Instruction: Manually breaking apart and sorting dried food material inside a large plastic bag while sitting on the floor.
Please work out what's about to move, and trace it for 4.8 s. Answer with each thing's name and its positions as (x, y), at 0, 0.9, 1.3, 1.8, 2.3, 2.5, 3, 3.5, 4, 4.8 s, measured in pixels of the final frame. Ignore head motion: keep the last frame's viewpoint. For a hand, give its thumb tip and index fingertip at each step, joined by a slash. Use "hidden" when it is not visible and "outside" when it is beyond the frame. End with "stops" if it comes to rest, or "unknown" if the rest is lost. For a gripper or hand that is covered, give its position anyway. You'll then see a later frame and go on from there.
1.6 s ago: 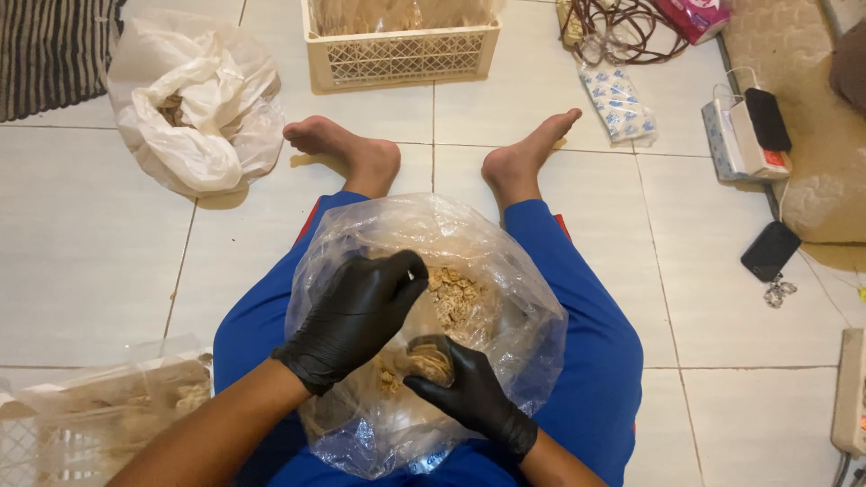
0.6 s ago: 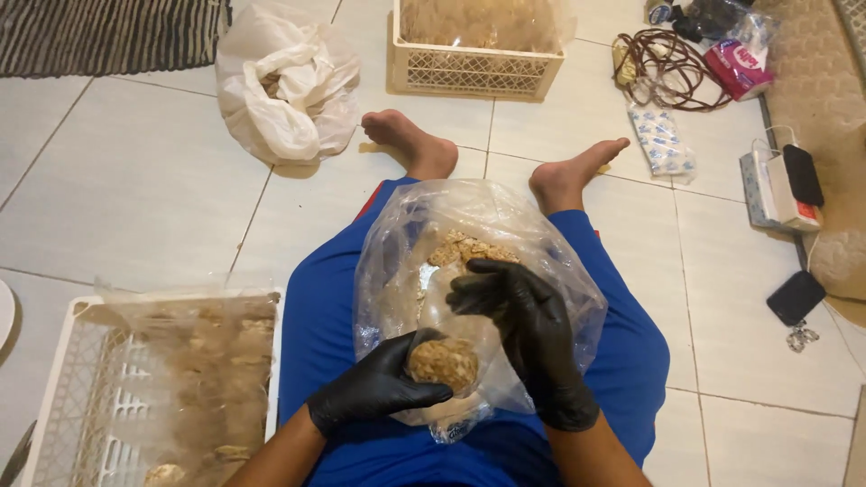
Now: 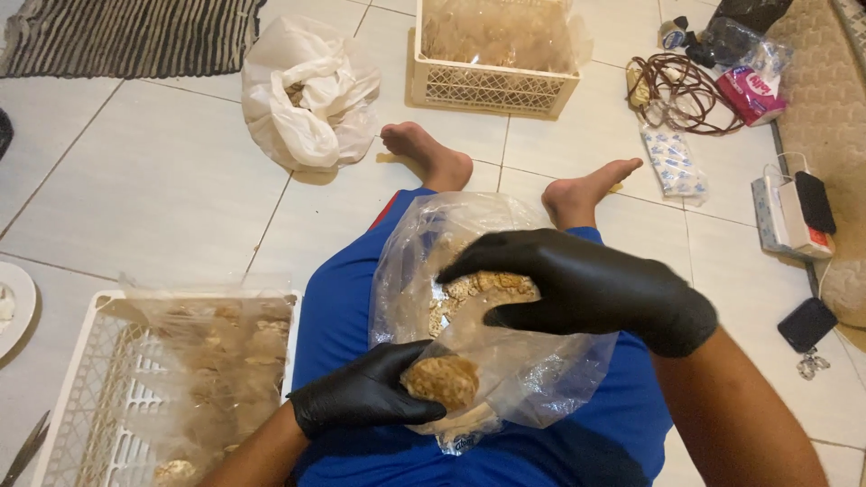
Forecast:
small clear packet of round crackers: (441, 380) (57, 393) (108, 378) (178, 349) (181, 330) (181, 330) hidden hidden hidden hidden
large clear plastic bag of crackers: (490, 311) (490, 311) (490, 311) (490, 311) (490, 311) (490, 311) (471, 284) (475, 283) (479, 286) (481, 285)
left hand: (434, 412)/(456, 365) (85, 430)/(94, 380) (130, 401)/(119, 378) (162, 362)/(172, 368) (102, 331)/(94, 357) (288, 332)/(293, 320) (470, 344)/(477, 343) (468, 325)/(467, 325) stops
right hand: (501, 328)/(450, 279) (101, 368)/(101, 352) (126, 341)/(132, 336) (178, 307)/(185, 307) (378, 294)/(372, 283) (497, 290)/(489, 286) (495, 381)/(486, 385) (459, 404)/(453, 385) (465, 392)/(457, 377) (454, 394)/(457, 383)

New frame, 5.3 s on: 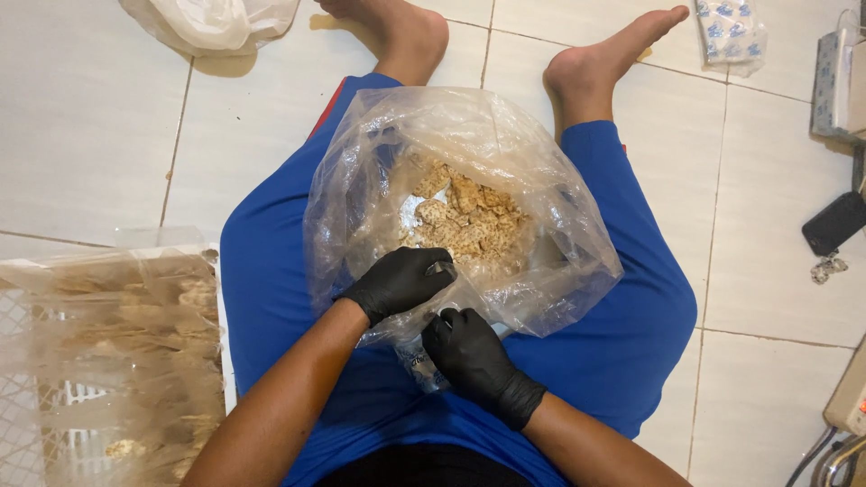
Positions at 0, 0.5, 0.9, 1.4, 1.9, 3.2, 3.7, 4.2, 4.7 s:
small clear plastic pouch: (430, 345) (427, 349) (433, 349) (488, 232) (487, 220) (475, 231) (469, 232) (467, 227) (465, 208)
left hand: (447, 279)/(448, 271) (447, 277)/(447, 268) (441, 276)/(449, 268) (466, 422)/(483, 373) (493, 221)/(482, 153) (474, 240)/(472, 236) (466, 238)/(461, 226) (464, 213)/(468, 209) (445, 194)/(451, 183)
right hand: (437, 341)/(430, 329) (436, 349)/(425, 332) (441, 350)/(437, 339) (517, 205)/(519, 200) (506, 212)/(506, 201) (492, 222)/(483, 213) (476, 215)/(477, 208) (470, 219)/(475, 210) (489, 209)/(488, 192)

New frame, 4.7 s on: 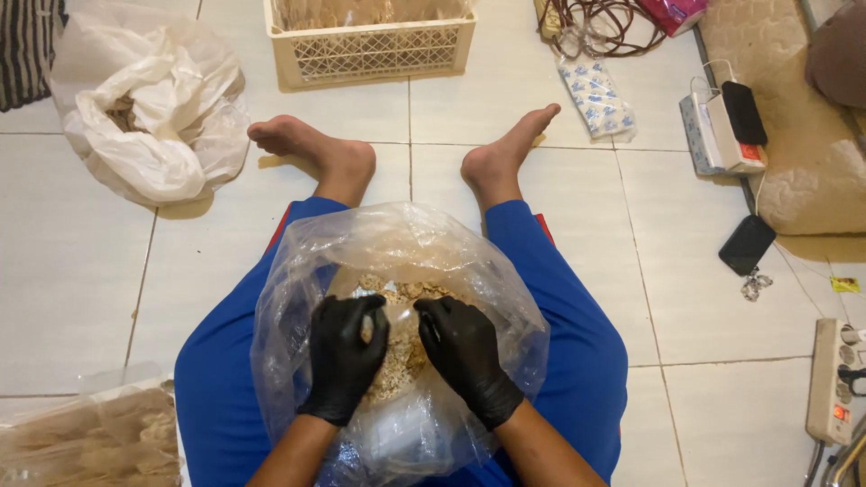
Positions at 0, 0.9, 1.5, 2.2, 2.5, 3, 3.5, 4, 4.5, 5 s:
left hand: (380, 313)/(384, 302) (401, 330)/(376, 343) (367, 317)/(377, 317) (367, 324)/(374, 318) (400, 328)/(377, 343) (369, 329)/(377, 326) (382, 319)/(370, 327) (368, 325)/(379, 323) (380, 325)/(365, 317) (366, 324)/(377, 325)
right hand: (425, 318)/(420, 303) (426, 321)/(437, 321) (437, 310)/(430, 316) (435, 317)/(432, 319) (428, 327)/(433, 323) (430, 321)/(427, 323) (421, 323)/(428, 318) (435, 326)/(424, 324) (431, 320)/(437, 318) (420, 334)/(422, 338)

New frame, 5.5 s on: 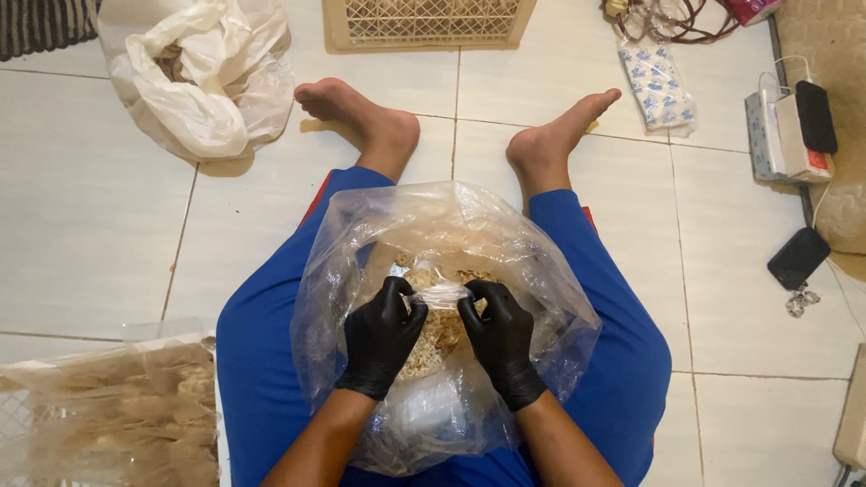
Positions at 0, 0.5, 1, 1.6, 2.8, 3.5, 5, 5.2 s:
small clear plastic pouch: (441, 295) (444, 306) (445, 311) (456, 322) (416, 283) (427, 291) (359, 264) (364, 269)
left hand: (413, 300)/(407, 296) (409, 308)/(416, 301) (432, 306)/(419, 323) (432, 304)/(431, 314) (399, 277)/(395, 266) (411, 286)/(410, 274) (355, 294)/(356, 271) (364, 296)/(359, 275)
right hand: (463, 296)/(467, 292) (470, 315)/(463, 307) (457, 295)/(470, 308) (481, 289)/(489, 308) (457, 294)/(465, 282) (455, 301)/(461, 289) (395, 302)/(407, 297) (379, 309)/(371, 272)

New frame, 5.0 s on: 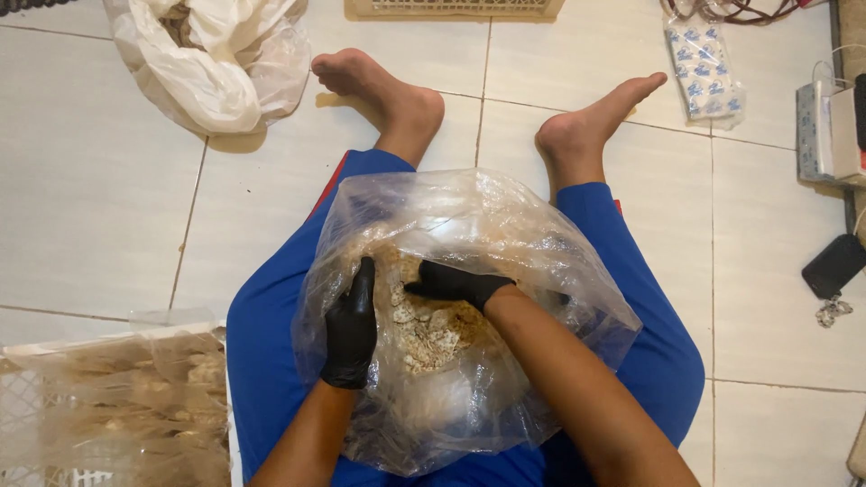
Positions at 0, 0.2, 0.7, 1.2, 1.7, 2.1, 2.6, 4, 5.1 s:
small clear plastic pouch: (375, 257) (379, 262) (379, 259) (395, 264) (418, 276) (421, 279) (438, 287) (432, 280) (415, 272)
left hand: (369, 288)/(372, 264) (378, 290)/(374, 268) (383, 285)/(372, 268) (395, 286)/(379, 263) (415, 282)/(404, 256) (416, 283)/(412, 259) (434, 293)/(434, 270) (424, 283)/(418, 257) (419, 273)/(404, 252)
right hand: (409, 295)/(421, 290) (392, 302)/(384, 263) (433, 328)/(440, 302) (460, 291)/(464, 261) (434, 272)/(432, 254) (485, 271)/(490, 262) (472, 286)/(470, 286) (480, 284)/(482, 279) (459, 276)/(456, 276)

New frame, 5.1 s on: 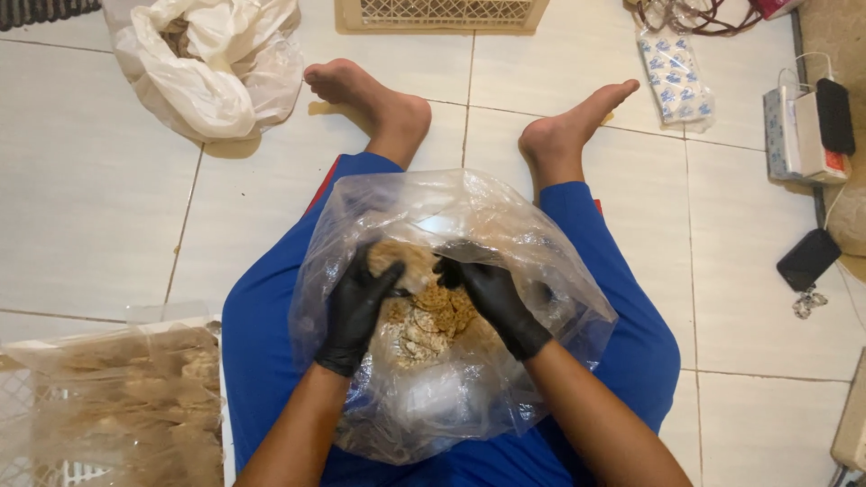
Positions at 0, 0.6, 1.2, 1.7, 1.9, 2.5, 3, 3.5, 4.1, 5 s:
small clear plastic pouch: (399, 264) (386, 260) (412, 269) (414, 274) (410, 273) (398, 266) (406, 271) (416, 277) (390, 264) (407, 271)
left hand: (403, 265)/(388, 246) (385, 265)/(371, 251) (412, 276)/(399, 244) (423, 285)/(408, 252) (420, 280)/(403, 249) (414, 277)/(385, 239) (417, 280)/(393, 244) (428, 288)/(410, 254) (407, 269)/(373, 233) (419, 279)/(401, 248)
right hand: (443, 268)/(440, 268) (388, 300)/(388, 294) (459, 276)/(463, 288) (432, 286)/(446, 284) (434, 272)/(438, 275) (432, 314)/(432, 286) (468, 281)/(471, 281) (454, 285)/(460, 273) (415, 351)/(418, 326) (493, 279)/(503, 263)

